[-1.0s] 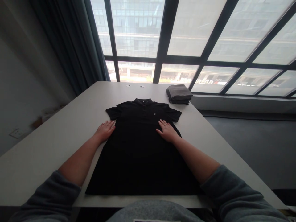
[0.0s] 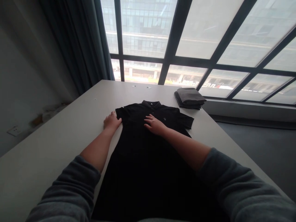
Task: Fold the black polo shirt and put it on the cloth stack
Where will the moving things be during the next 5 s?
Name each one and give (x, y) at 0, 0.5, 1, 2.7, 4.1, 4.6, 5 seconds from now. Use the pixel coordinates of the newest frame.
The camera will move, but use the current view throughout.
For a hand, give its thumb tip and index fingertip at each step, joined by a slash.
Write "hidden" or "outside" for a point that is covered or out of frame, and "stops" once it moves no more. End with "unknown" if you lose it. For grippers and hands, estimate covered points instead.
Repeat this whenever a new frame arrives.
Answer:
right hand: (144, 125)/(143, 120) (132, 119)/(131, 115) (131, 111)/(130, 115) (137, 115)/(140, 107) unknown

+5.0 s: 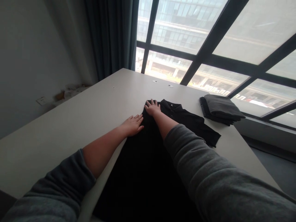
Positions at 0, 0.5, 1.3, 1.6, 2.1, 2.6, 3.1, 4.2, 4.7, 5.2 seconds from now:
black polo shirt: (154, 154) (154, 154) (154, 154) (154, 154) (157, 153) (158, 154) (159, 154) (167, 156) (162, 154) (162, 155)
left hand: (144, 126)/(144, 118) (143, 128)/(143, 119) (140, 128)/(137, 118) (129, 123)/(130, 116) (123, 118)/(123, 112) (123, 118)/(122, 113) (123, 119)/(122, 113) (124, 119)/(122, 113) (123, 119)/(123, 113) (128, 116)/(126, 114)
right hand: (145, 105)/(147, 101) (148, 104)/(152, 100) (195, 136)/(192, 129) (209, 143)/(206, 137) (210, 138)/(211, 133) (211, 138)/(209, 132) (212, 136)/(209, 131) (206, 134)/(204, 124) (191, 139)/(191, 128) (208, 143)/(209, 134)

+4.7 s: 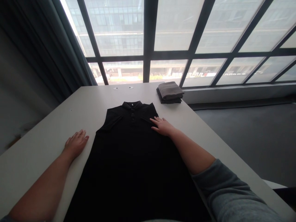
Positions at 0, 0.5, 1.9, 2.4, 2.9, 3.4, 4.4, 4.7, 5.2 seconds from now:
black polo shirt: (134, 152) (133, 153) (139, 148) (137, 152) (136, 149) (136, 151) (137, 149) (137, 150) (135, 149)
left hand: (86, 137)/(86, 131) (90, 132)/(90, 131) (155, 107)/(152, 105) (160, 111)/(155, 108) (158, 122)/(153, 116) (157, 122)/(155, 118) (161, 121)/(157, 115) (160, 131)/(160, 123) (137, 162)/(142, 149)
right hand: (152, 128)/(150, 119) (164, 124)/(164, 117) (166, 124)/(164, 123) (164, 125)/(164, 124) (163, 124)/(164, 125) (162, 126)/(160, 124) (165, 124)/(164, 124) (167, 124)/(164, 124) (164, 124)/(160, 120)

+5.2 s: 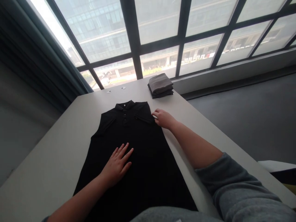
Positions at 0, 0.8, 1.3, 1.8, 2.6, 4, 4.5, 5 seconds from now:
black polo shirt: (129, 146) (129, 146) (129, 146) (129, 146) (129, 152) (120, 156) (127, 157) (132, 155)
left hand: (130, 162)/(133, 149) (97, 207)/(100, 187) (86, 213)/(92, 192) (68, 214)/(74, 200) (67, 220)/(72, 206) outside outside outside
right hand: (154, 120)/(150, 116) (148, 162)/(142, 146) (151, 168)/(144, 152) (152, 166)/(144, 153) (151, 164)/(145, 153) (98, 127)/(100, 123) (108, 116)/(111, 117) (120, 122)/(121, 118)

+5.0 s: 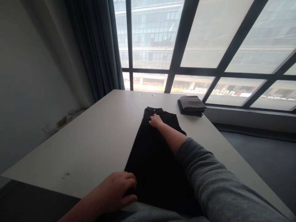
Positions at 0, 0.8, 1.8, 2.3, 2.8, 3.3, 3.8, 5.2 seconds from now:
black polo shirt: (156, 151) (156, 147) (151, 143) (156, 141) (159, 142) (159, 143) (155, 143) (157, 143)
left hand: (133, 194)/(135, 190) (136, 174)/(141, 159) (129, 184)/(128, 190) (135, 190)/(140, 181) (138, 179)/(143, 178) (137, 185)/(144, 182) (133, 182)/(140, 182) (147, 157)/(148, 145)
right hand: (149, 121)/(150, 119) (148, 117)/(150, 114) (141, 115)/(144, 112) (151, 127)/(150, 122) (183, 173)/(176, 165) (181, 171)/(175, 165) (150, 125)/(150, 122) (141, 120)/(144, 116)

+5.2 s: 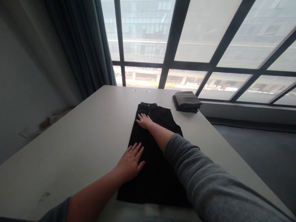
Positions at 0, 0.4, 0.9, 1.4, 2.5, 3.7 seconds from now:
left hand: (144, 162)/(144, 148) (149, 173)/(150, 155) (151, 175)/(150, 157) (149, 171)/(149, 154) (149, 186)/(160, 178) (200, 197)/(210, 197)
right hand: (136, 120)/(138, 115) (137, 115)/(140, 111) (140, 111)/(142, 109) (140, 110)/(142, 107) (148, 149)/(141, 139) (198, 143)/(193, 140)

